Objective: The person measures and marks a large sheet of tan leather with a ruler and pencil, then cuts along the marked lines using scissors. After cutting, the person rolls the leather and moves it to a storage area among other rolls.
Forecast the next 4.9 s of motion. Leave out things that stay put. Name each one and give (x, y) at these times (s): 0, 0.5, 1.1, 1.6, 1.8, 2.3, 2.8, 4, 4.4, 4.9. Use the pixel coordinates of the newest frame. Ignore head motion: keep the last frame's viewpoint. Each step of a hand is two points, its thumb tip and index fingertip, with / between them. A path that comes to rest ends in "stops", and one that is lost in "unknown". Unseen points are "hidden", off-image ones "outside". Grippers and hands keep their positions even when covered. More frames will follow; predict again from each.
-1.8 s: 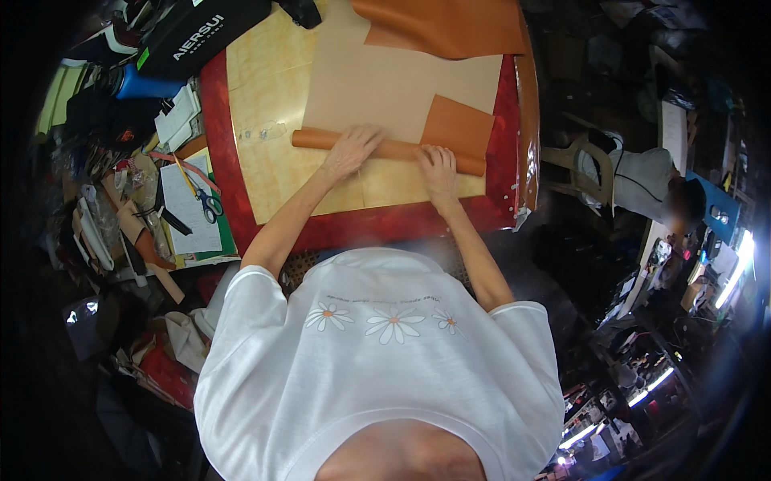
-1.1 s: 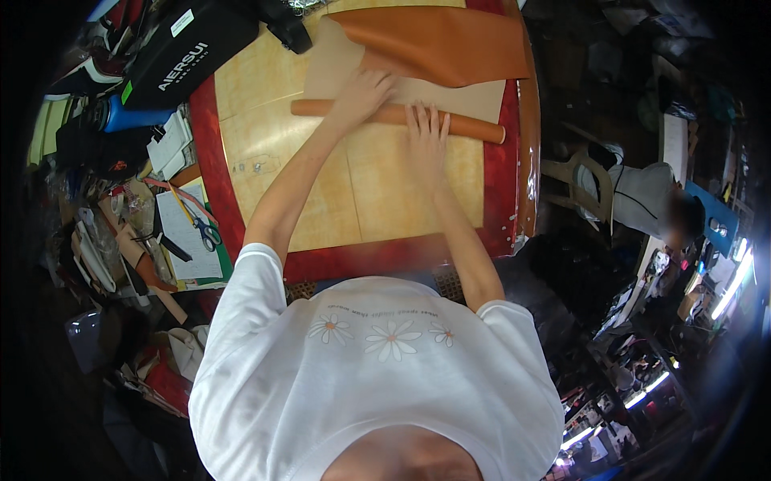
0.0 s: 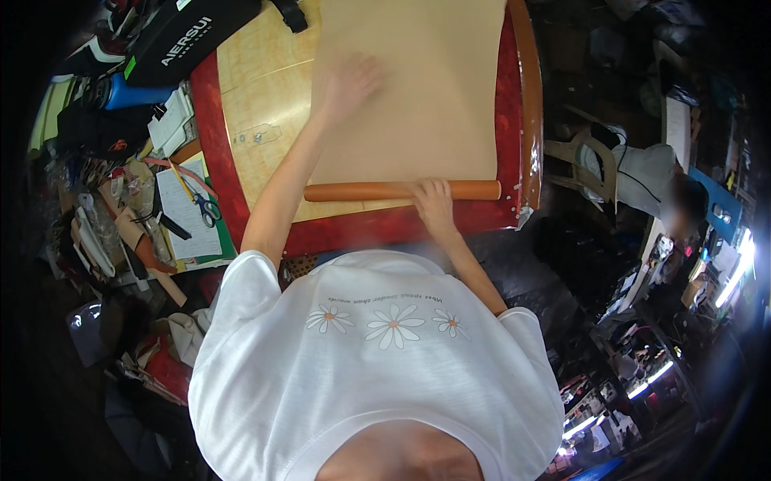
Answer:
tan-orange leather sheet roll: (405, 162) (402, 162) (402, 93) (398, 23) (398, 24) (378, 201) (370, 171) (204, 292) (185, 360) (217, 410)
yellow plastic chair: hidden hidden hidden hidden hidden hidden (344, 415) (344, 415) (344, 415) (376, 371)
left hand: (341, 54)/(359, 56) (384, 211)/(392, 180) (397, 141)/(401, 108) (389, 41)/(396, 16) (385, 37)/(397, 18) (367, 211)/(373, 190) (354, 174)/(352, 171) (282, 330)/(264, 304) (349, 434)/(354, 441) (399, 403)/(401, 409)
right hand: (414, 199)/(407, 183) (411, 191)/(411, 171) (405, 57)/(416, 31) (417, 32)/(430, 8) (422, 37)/(430, 12) (405, 204)/(401, 185) (391, 165)/(386, 165) (215, 303)/(206, 278) (196, 370)/(177, 355) (220, 417)/(213, 410)

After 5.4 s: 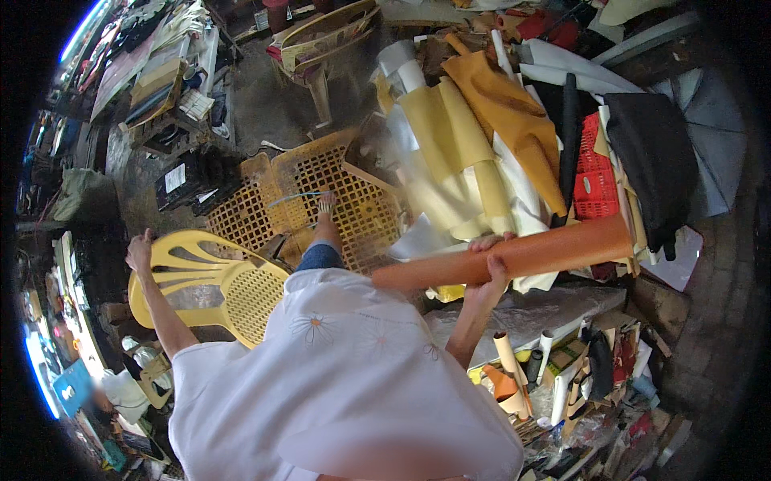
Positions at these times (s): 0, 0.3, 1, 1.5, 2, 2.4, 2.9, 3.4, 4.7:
tan-orange leather sheet roll: (504, 257) (444, 151) (385, 58) (388, 28) (413, 59) (429, 123) (453, 168) (536, 160) (506, 100)
yellow plastic chair: (223, 289) (196, 288) hidden hidden hidden hidden hidden hidden hidden
left hand: (146, 228)/(142, 240) (179, 249)/(177, 262) (196, 271)/(195, 275) (198, 275)/(197, 278) (193, 267)/(192, 270) (188, 252)/(186, 253) (185, 248)/(183, 249) (198, 251)/(194, 252) (386, 96)/(405, 108)
right hand: (489, 259)/(506, 235) (441, 146)/(464, 137) (370, 58)/(402, 58) (359, 32)/(394, 27) (387, 59)/(421, 56) (402, 116)/(443, 117) (423, 164)/(458, 163) (494, 158)/(522, 154) (543, 108)/(535, 91)

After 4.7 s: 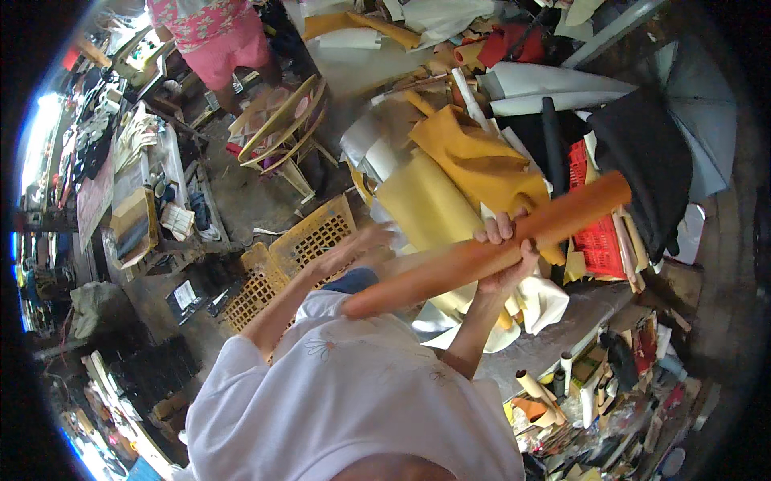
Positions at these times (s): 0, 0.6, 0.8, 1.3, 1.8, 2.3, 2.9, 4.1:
tan-orange leather sheet roll: (488, 253) (425, 88) (431, 31) (469, 27) (477, 31) (485, 36) stops
mustard leather roll: (482, 162) (482, 162) (482, 162) (482, 162) (482, 162) (482, 162) (482, 162) (503, 186)
left hand: (363, 237)/(385, 228) (339, 144)/(351, 124) (368, 77)/(374, 61) (458, 37)/(457, 25) (468, 40)/(467, 33) (438, 90)/(443, 83) (449, 191)/(446, 195) (441, 116)/(451, 119)
right hand: (529, 248)/(519, 212) (445, 87)/(443, 87) (468, 101)/(471, 105) (461, 149)/(479, 150) (454, 148)/(473, 149) (457, 142)/(475, 142) (532, 226)/(531, 221) (544, 255)/(538, 236)

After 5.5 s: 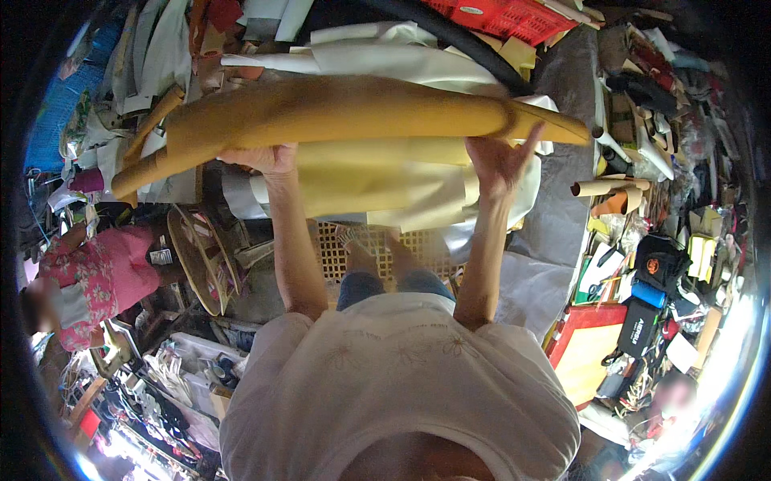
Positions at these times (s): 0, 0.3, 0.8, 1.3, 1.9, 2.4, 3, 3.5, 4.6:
mustard leather roll: (349, 111) (385, 88) (396, 64) (410, 45) (322, 30) stops
pale yellow leather roll: (379, 180) (379, 180) (379, 180) (379, 180) (379, 180) (388, 171) (380, 154) hidden hidden
silver roll with white backing: (247, 195) (247, 195) (247, 195) (247, 195) (247, 195) (247, 195) (247, 195) (247, 195) (368, 190)
left hand: (211, 151)/(238, 91) (231, 88)/(262, 62) (246, 59)/(273, 39) (292, 24)/(300, 22) (318, 37)/(311, 36) (345, 167)/(356, 138) (331, 156)/(346, 147) outside (294, 174)/(299, 176)
right hand: (552, 134)/(519, 102) (540, 131)/(512, 108) (526, 103)/(510, 80) (508, 59)/(481, 46) (477, 120)/(469, 119) (427, 152)/(433, 144) (472, 156)/(440, 147) (512, 12)/(485, 1) (457, 171)/(453, 188)

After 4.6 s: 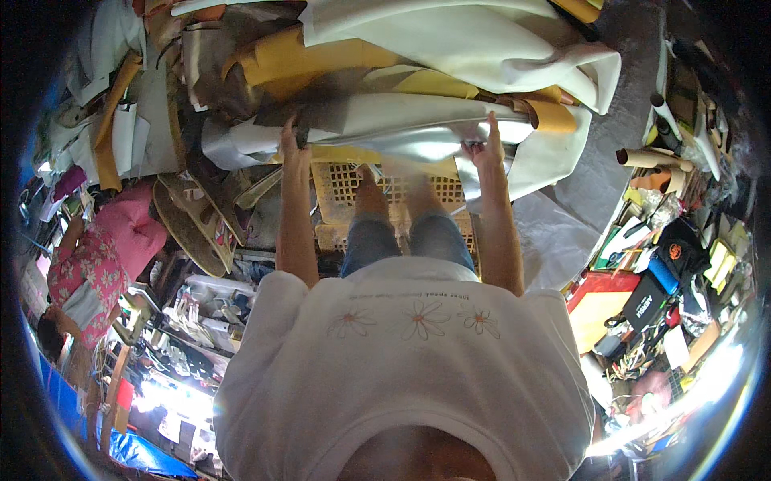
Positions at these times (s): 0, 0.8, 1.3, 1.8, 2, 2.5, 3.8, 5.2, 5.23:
silver roll with white backing: (379, 127) (400, 112) (410, 104) (419, 94) (419, 89) (455, 97) (417, 121) (339, 149) (336, 150)
left hand: (288, 114)/(295, 113) (262, 91)/(259, 98) (245, 92)/(243, 87) (242, 91)/(250, 84) (231, 94)/(242, 86) (263, 90)/(268, 77) (137, 159)/(152, 121) (176, 165)/(189, 136) (176, 166)/(190, 137)
right hand: (492, 112)/(483, 125) (522, 150)/(511, 147) (559, 157)/(559, 161) (546, 131)/(538, 128) (526, 124)/(519, 122) (593, 138)/(606, 130) (598, 183)/(590, 146) (552, 176)/(577, 159) (554, 173)/(575, 155)

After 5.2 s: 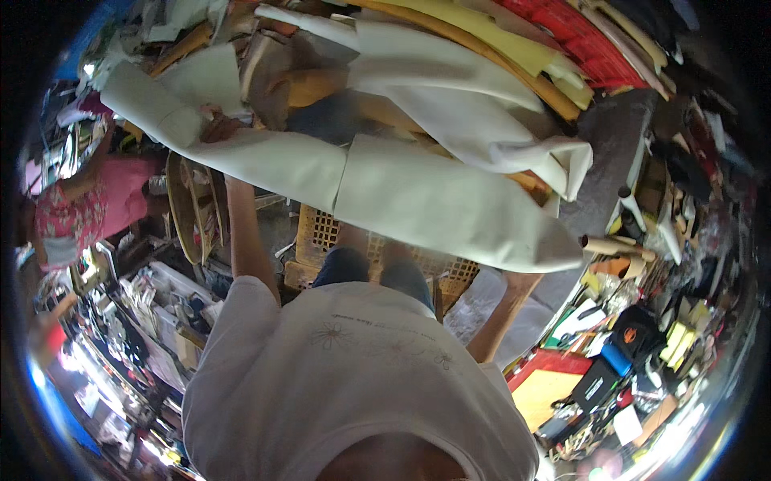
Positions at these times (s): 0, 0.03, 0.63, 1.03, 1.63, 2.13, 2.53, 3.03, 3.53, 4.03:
silver roll with white backing: (343, 180) (341, 181) (364, 165) (348, 168) (554, 76) (506, 23) stops
loose white leather roll: (446, 99) (446, 99) (446, 99) (446, 99) (446, 99) (446, 99) (445, 91) (453, 98) (461, 98) (471, 99)
left hand: (205, 140)/(223, 123) (205, 141)/(222, 124) (219, 143)/(236, 128) (217, 146)/(233, 132) outside (399, 20)/(385, 1) (394, 51)/(387, 25) (336, 48)/(337, 19) (316, 44)/(321, 13) (350, 75)/(335, 42)
right hand: (513, 246)/(538, 234) (516, 243)/(538, 231) (564, 267)/(551, 236) (515, 227)/(518, 219) (658, 165)/(655, 141) (566, 86)/(556, 82) (513, 125)/(516, 120) (522, 146)/(515, 149) (529, 143)/(522, 136) (546, 158)/(537, 142)

